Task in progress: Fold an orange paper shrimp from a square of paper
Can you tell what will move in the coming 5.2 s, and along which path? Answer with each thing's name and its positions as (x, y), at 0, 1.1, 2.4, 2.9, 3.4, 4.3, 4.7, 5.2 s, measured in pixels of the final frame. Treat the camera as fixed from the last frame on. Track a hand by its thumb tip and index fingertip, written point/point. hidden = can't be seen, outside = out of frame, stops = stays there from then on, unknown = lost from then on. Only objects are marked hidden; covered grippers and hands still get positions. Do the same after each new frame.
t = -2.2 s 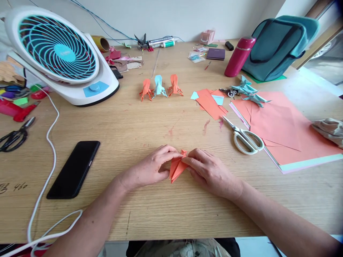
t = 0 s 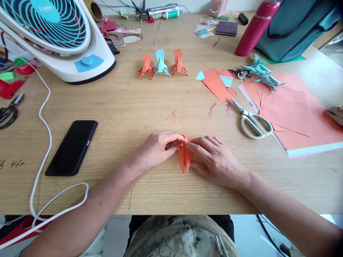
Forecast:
left hand: (180, 145)/(187, 144) (177, 143)/(179, 131) (177, 145)/(185, 144) (173, 148)/(186, 145) (172, 156)/(186, 144) (177, 165)/(183, 144) (184, 160)/(190, 134) (177, 139)/(183, 123)
right hand: (188, 163)/(184, 145) (193, 160)/(183, 154) (194, 159)/(183, 154) (193, 159)/(182, 153) (193, 159)/(183, 152) (191, 160)/(181, 150) (191, 161)/(182, 152) (192, 160)/(180, 149)

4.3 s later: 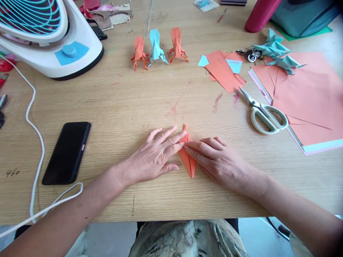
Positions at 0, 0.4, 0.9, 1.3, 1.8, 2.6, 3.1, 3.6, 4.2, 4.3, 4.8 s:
left hand: (181, 167)/(186, 144) (187, 161)/(193, 132) (179, 138)/(186, 120) (182, 145)/(188, 132) (180, 157)/(184, 157) (183, 163)/(187, 159) (183, 161)/(193, 152) (182, 163)/(192, 153) (179, 166)/(191, 156) (180, 166)/(191, 155) (180, 167)/(194, 157)
right hand: (196, 162)/(185, 151) (196, 163)/(185, 153) (197, 161)/(183, 149) (197, 161)/(181, 150) (199, 158)/(186, 149) (199, 144)/(196, 141) (198, 145)/(196, 146) (197, 144)/(193, 144) (198, 144)/(194, 146) (199, 145)/(193, 146) (203, 150)/(189, 146)

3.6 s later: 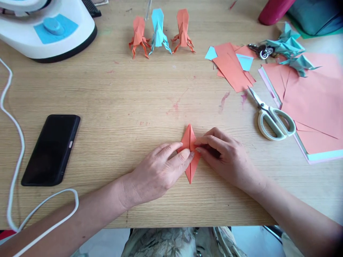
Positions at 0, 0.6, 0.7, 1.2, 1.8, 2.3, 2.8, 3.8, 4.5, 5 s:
left hand: (183, 167)/(194, 156) (179, 170)/(192, 159) (180, 170)/(192, 159) (181, 171)/(196, 161) (183, 167)/(195, 158) (187, 169)/(194, 155) (185, 168)/(194, 155) (184, 176)/(194, 157) (188, 192)/(195, 158) (186, 188)/(197, 159)
right hand: (200, 147)/(196, 146) (202, 147)/(196, 149) (202, 148)/(196, 149) (206, 154)/(191, 149) (202, 144)/(192, 139) (198, 140)/(190, 134) (197, 139)/(189, 131) (161, 115)/(162, 106) (163, 113)/(161, 93) (160, 116)/(162, 98)

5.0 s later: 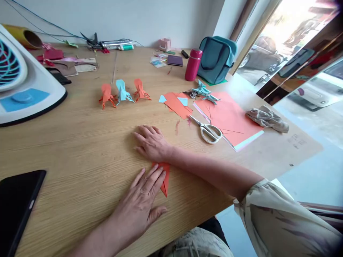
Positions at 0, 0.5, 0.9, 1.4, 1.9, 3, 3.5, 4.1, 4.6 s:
partly folded orange origami paper: (163, 174) (162, 173) (162, 175) (162, 175) (162, 176) (162, 170) (163, 171) (166, 154) (163, 158)
left hand: (166, 205)/(167, 174) (163, 201)/(169, 175) (162, 199)/(169, 174) (162, 201)/(170, 175) (163, 204)/(169, 175) (173, 210)/(171, 175) (156, 175)/(156, 160) (167, 154)/(160, 151) (164, 155)/(158, 163)
right hand: (132, 149)/(132, 135) (136, 143)/(133, 133) (142, 148)/(139, 136) (143, 148)/(140, 138) (143, 149)/(140, 143) (151, 141)/(146, 138) (163, 160)/(172, 164) (172, 156)/(172, 148) (166, 160)/(174, 163)

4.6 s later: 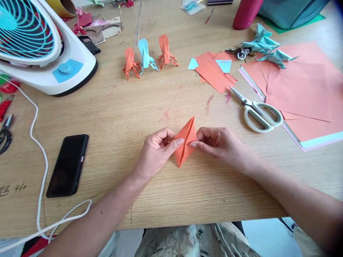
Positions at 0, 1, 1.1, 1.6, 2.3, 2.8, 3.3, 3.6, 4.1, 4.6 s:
partly folded orange origami paper: (185, 142) (181, 148) (180, 148) (187, 165) (187, 157) (187, 150) (191, 141) (196, 135) (189, 147) (188, 147)
left hand: (187, 140)/(179, 147) (187, 146)/(174, 151) (186, 146)/(173, 151) (193, 162)/(176, 166) (187, 144)/(175, 162) (190, 156)/(181, 159) (187, 142)/(187, 133) (193, 148)/(200, 146) (183, 156)/(189, 155) (186, 157)/(190, 155)
right hand: (189, 145)/(198, 150) (186, 160)/(206, 162) (186, 159)/(203, 162) (186, 156)/(195, 159) (192, 140)/(209, 153) (191, 142)/(205, 154) (196, 138)/(198, 137) (199, 130)/(202, 127) (206, 153)/(197, 151) (203, 156)/(196, 157)

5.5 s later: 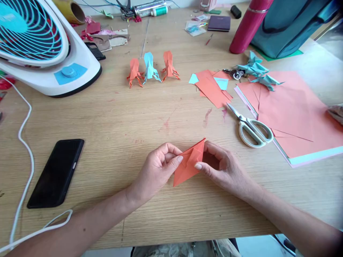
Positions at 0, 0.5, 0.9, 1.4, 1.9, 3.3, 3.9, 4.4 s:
partly folded orange origami paper: (189, 163) (198, 165) (195, 160) (188, 160) (192, 167) stops
left hand: (186, 156)/(181, 160) (193, 161)/(194, 156) (190, 158)/(192, 154) (184, 168)/(194, 162) (191, 177)/(195, 170) (189, 177)/(191, 174) (183, 173)/(186, 174) (183, 171)/(185, 176)
right hand: (191, 166)/(195, 163) (198, 154)/(206, 164) (209, 145)/(209, 163) (234, 135)/(227, 130) (206, 179)/(197, 175) (203, 180)/(196, 178) (199, 176)/(197, 181) (200, 177)/(196, 178)

